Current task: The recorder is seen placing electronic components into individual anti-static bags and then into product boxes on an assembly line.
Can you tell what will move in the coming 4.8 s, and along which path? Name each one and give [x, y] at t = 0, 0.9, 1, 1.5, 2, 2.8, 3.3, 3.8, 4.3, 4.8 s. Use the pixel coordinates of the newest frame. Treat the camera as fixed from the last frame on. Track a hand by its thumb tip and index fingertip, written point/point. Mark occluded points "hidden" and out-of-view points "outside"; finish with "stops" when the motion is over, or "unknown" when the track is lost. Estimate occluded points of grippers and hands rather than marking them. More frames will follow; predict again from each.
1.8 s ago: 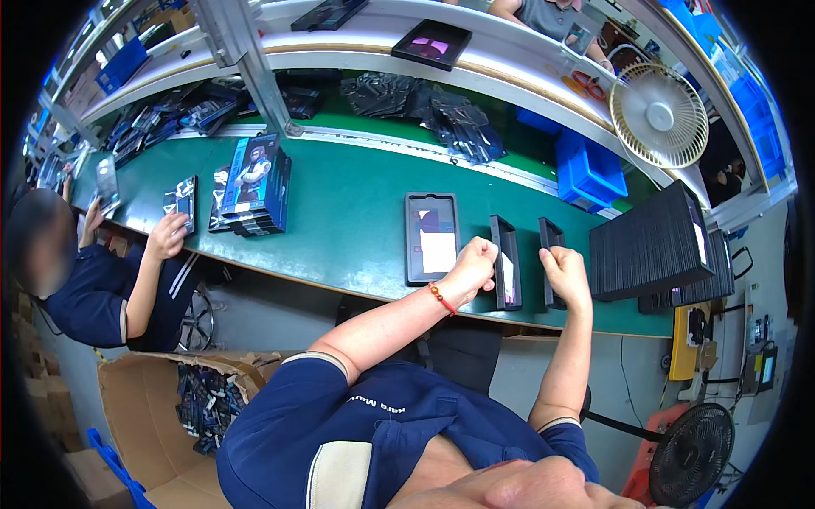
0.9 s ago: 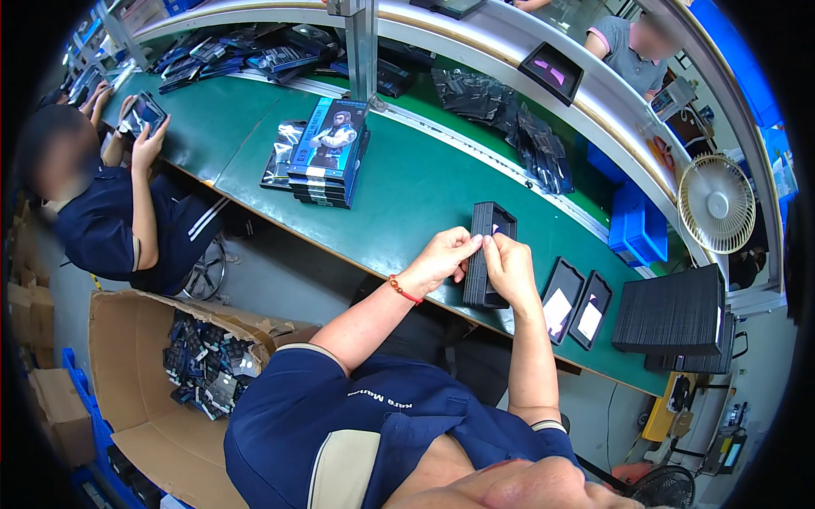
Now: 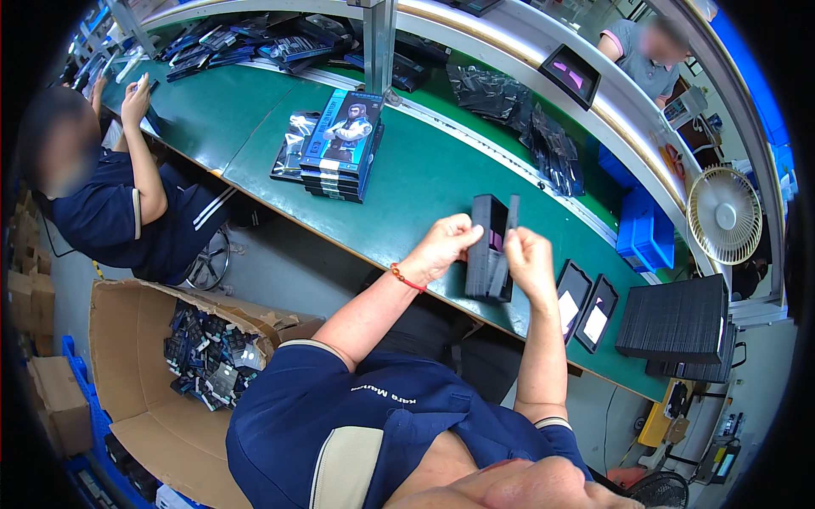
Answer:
black plastic tray with card: [511, 248] [564, 271] stops
black plastic tray with card: [492, 246] [485, 224] [486, 231] [534, 235] stops
black plastic tray with card: hidden [446, 226] [438, 219] [447, 221] [490, 215] stops
black plastic tray with card: hidden hidden hidden [422, 221] [409, 211] [416, 208] [444, 199] stops
black plastic tray with card: hidden hidden hidden hidden hidden [354, 184] [385, 196] [389, 188] [394, 194] [383, 187]
black plastic tray with card: hidden hidden hidden hidden hidden hidden hidden [368, 187] [353, 171] [347, 156]
left hand: [481, 228]/[471, 238] [426, 199]/[422, 213] [421, 193]/[418, 208] [421, 194]/[421, 208] [391, 186]/[393, 200] [333, 155]/[338, 166] [355, 162]/[356, 173] [365, 164]/[368, 174] [335, 149]/[343, 155] [354, 191]/[346, 164]
right hand: [508, 232]/[514, 252] [488, 198]/[490, 223] [481, 200]/[491, 223] [435, 188]/[439, 208] [401, 182]/[421, 202] [403, 176]/[415, 188] [373, 165]/[383, 184] [371, 160]/[378, 177] [374, 167]/[383, 178] [515, 311]/[557, 285]

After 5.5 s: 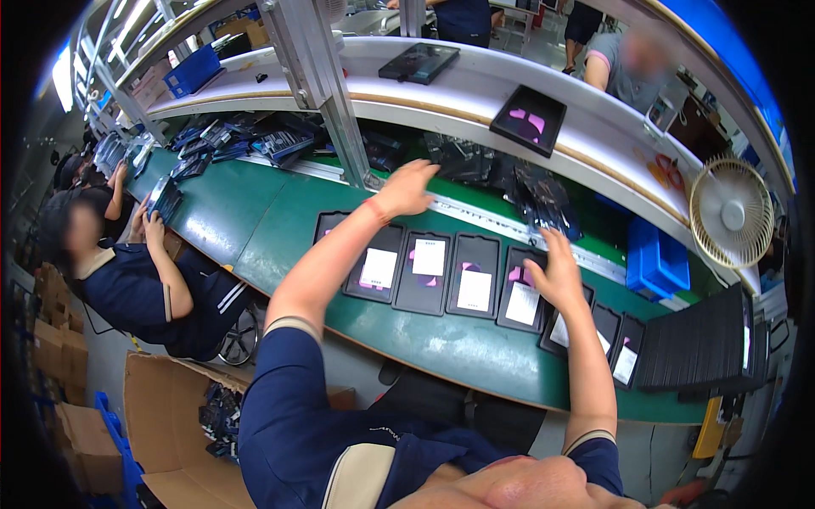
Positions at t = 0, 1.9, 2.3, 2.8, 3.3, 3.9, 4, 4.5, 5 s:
black plastic tray with card: [474, 276] [474, 276] [474, 276] [474, 276] [474, 276] [446, 269] [428, 264] [351, 247] [351, 247]
black plastic tray with card: [423, 272] [423, 272] [423, 272] [423, 272] [423, 272] [394, 260] [379, 256] [312, 239] [312, 239]
black plastic tray with card: [374, 263] [378, 261] [376, 262] [322, 250] [273, 238] stops
black plastic tray with card: [331, 230] [309, 238] [319, 233] [321, 226] stops
component in anti-static bag: hidden [297, 233] [318, 228] stops
component in anti-static bag: [550, 216] [378, 254] [376, 257] [321, 247] [272, 237] stops
component in anti-static bag: hidden hidden hidden [475, 172] [439, 202] [398, 249] [380, 245] [314, 234] [314, 234]
component in anti-static bag: hidden hidden hidden [550, 219] [559, 219] [445, 264] [427, 260] [351, 245] [351, 245]
component in anti-static bag: hidden hidden hidden hidden hidden hidden hidden [543, 214] [587, 293]
left hand: [431, 195]/[435, 166] [329, 257]/[325, 235] [330, 231]/[330, 212] [466, 185]/[475, 156] [435, 228]/[445, 207] [426, 301]/[406, 257] [412, 291]/[392, 250] [459, 205]/[465, 167] [470, 195]/[480, 178]
right hand: [531, 264]/[544, 229] [356, 298]/[369, 265] [373, 290]/[376, 251] [569, 258]/[558, 213] [571, 243]/[565, 218] [418, 323]/[433, 283] [417, 311]/[421, 279] [567, 243]/[552, 209] [591, 318]/[592, 291]

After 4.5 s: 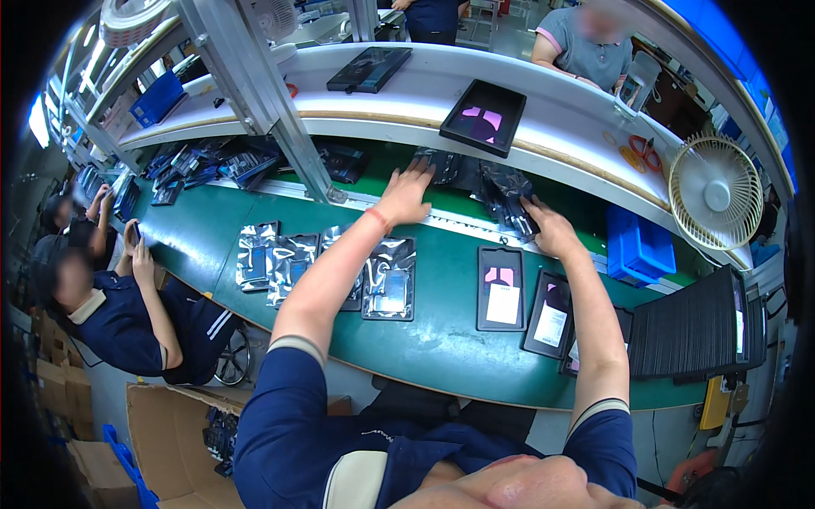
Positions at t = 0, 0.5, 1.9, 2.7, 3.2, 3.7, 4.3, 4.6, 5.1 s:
black plastic tray with card: [624, 331] [624, 331] [615, 335] [527, 306] [527, 306] [536, 297] [529, 300] [513, 298] [468, 301]
black plastic tray with card: [573, 356] hidden [579, 329] [474, 293] [474, 293] [473, 288] [470, 298] stops
black plastic tray with card: [500, 289] [500, 289] [379, 260] stops
black plastic tray with card: [292, 271] [292, 271] [292, 271] [292, 271] [292, 271] [292, 271] [292, 271] [239, 266] [224, 252]
component in anti-static bag: [292, 268] [292, 268] [292, 268] [292, 268] [292, 268] [292, 268] [292, 268] [239, 263] [223, 250]
component in anti-static bag: [433, 167] [434, 169] [382, 247] [376, 257] stops
component in anti-static bag: [514, 207] [565, 287] [421, 282] stops
component in anti-static bag: hidden hidden [438, 164] [436, 165] [480, 274] [473, 278] [469, 295] stops
component in anti-static bag: hidden hidden [522, 208] [512, 202] [560, 245] [537, 294] [524, 304] [508, 302] [460, 304]
left hand: [428, 207]/[430, 167] [437, 196]/[446, 177] [406, 270]/[393, 241] [431, 186]/[436, 166] [496, 331]/[492, 292] [507, 331]/[492, 294] [450, 281]/[430, 258] [277, 241]/[243, 238] [240, 240]/[223, 240]
right hand: [544, 234]/[525, 200] [574, 309]/[572, 282] [567, 353]/[586, 319] [526, 236]/[519, 195] [574, 252]/[571, 231] [514, 314]/[531, 289] [511, 340]/[525, 288] [501, 337]/[510, 288] [461, 333]/[455, 293]

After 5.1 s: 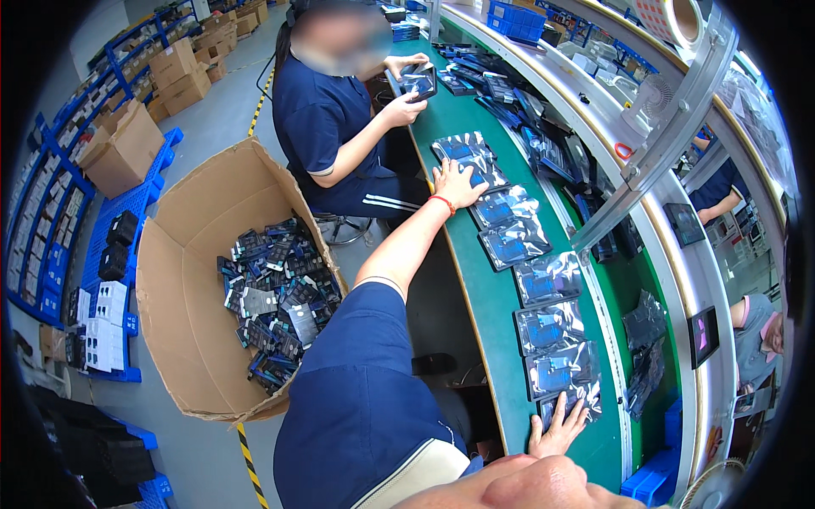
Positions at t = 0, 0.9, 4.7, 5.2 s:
black plastic tray with card: [567, 408] hidden [558, 343] [558, 343]
black plastic tray with card: [513, 242] [489, 196] [487, 190] [487, 190]
black plastic tray with card: [472, 179] [457, 138] stops
component in anti-static bag: [474, 178] [457, 136] stops
component in anti-static bag: [514, 241] [492, 193] [488, 188] [488, 188]
component in anti-static bag: [569, 407] hidden [558, 339] [558, 339]
black plastic tray with card: hidden hidden [583, 456] [573, 438]
left hand: [487, 187]/[470, 169] [499, 220]/[485, 187] [567, 449]/[586, 404] [580, 440]/[600, 421]

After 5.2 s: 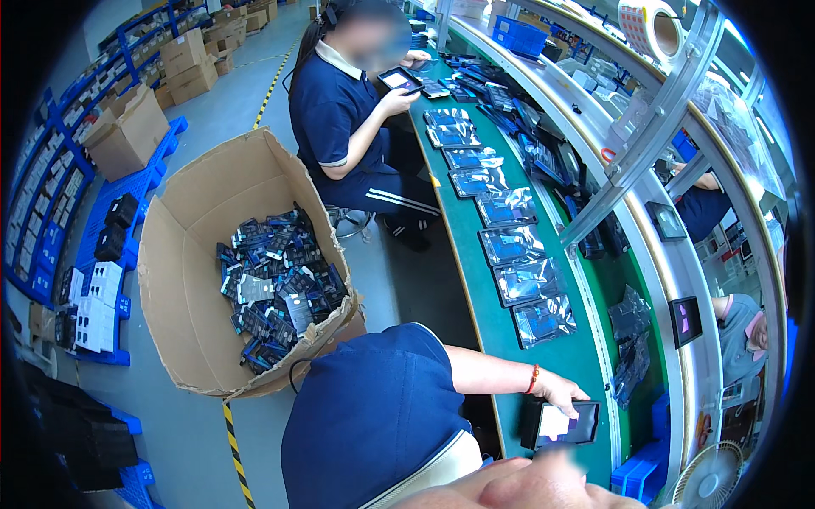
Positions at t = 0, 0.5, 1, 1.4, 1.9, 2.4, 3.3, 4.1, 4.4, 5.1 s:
black plastic tray with card: [563, 424] [569, 435] [568, 444] [572, 458] [569, 476] [592, 497] outside stops
black plastic tray with card: hidden hidden hidden hidden hidden hidden [604, 461] [613, 417] stops
left hand: [571, 424]/[589, 408] [582, 432]/[594, 422] [558, 462]/[562, 446] [564, 461]/[562, 452] [561, 479]/[559, 471] [564, 473]/[557, 460] [563, 429]/[552, 421] [578, 431]/[564, 417] [578, 447]/[559, 442] [578, 472]/[560, 459]
right hand: [566, 452]/[564, 447] [567, 461]/[566, 447] [571, 460]/[571, 447] [572, 468]/[573, 457] [564, 483]/[566, 476] [558, 484]/[558, 484] [569, 431]/[562, 438] [574, 452]/[568, 458] [570, 452]/[562, 458] [574, 474]/[568, 479]

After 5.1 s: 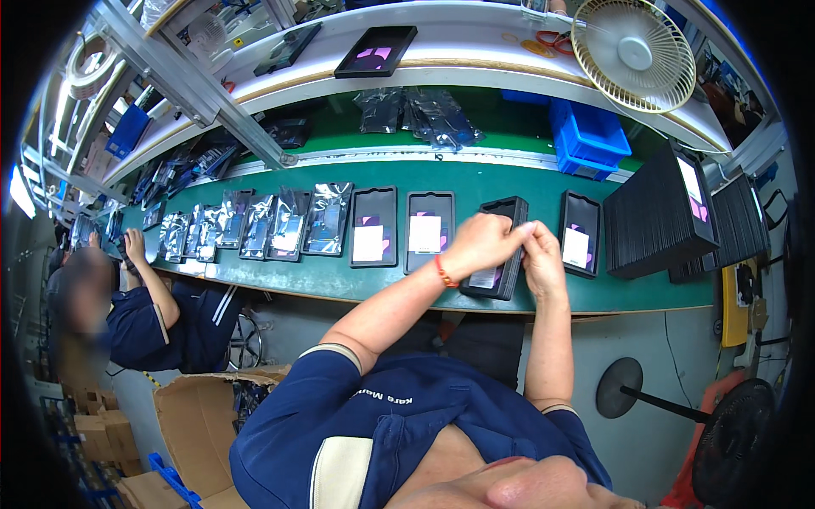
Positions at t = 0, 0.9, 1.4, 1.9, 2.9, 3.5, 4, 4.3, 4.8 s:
black plastic tray with card: [493, 248] [425, 230] stops
black plastic tray with card: hidden [520, 247] [513, 247] [475, 238] stops
black plastic tray with card: hidden hidden [555, 247] [531, 242] [522, 238] [522, 238] [522, 238] [519, 242] [473, 233]
black plastic tray with card: hidden hidden hidden hidden [577, 259] [574, 260] [571, 267] [589, 271] [560, 262]
white paper card: hidden hidden hidden hidden [555, 244] [564, 230] [575, 258] [585, 271] [555, 261]
left hand: [522, 223]/[497, 238] [545, 224]/[523, 239] [542, 229]/[526, 239] [506, 229]/[484, 232] [543, 230]/[527, 240] [561, 248]/[560, 226] [574, 241]/[579, 231] [550, 256]/[543, 218] [504, 254]/[498, 213]
right hand: [526, 226]/[528, 235] [547, 226]/[545, 233] [580, 228]/[576, 232] [557, 226]/[551, 230] [606, 239]/[596, 242] [604, 244]/[593, 241] [602, 255]/[590, 246] [618, 265]/[608, 258] [594, 253]/[584, 245]

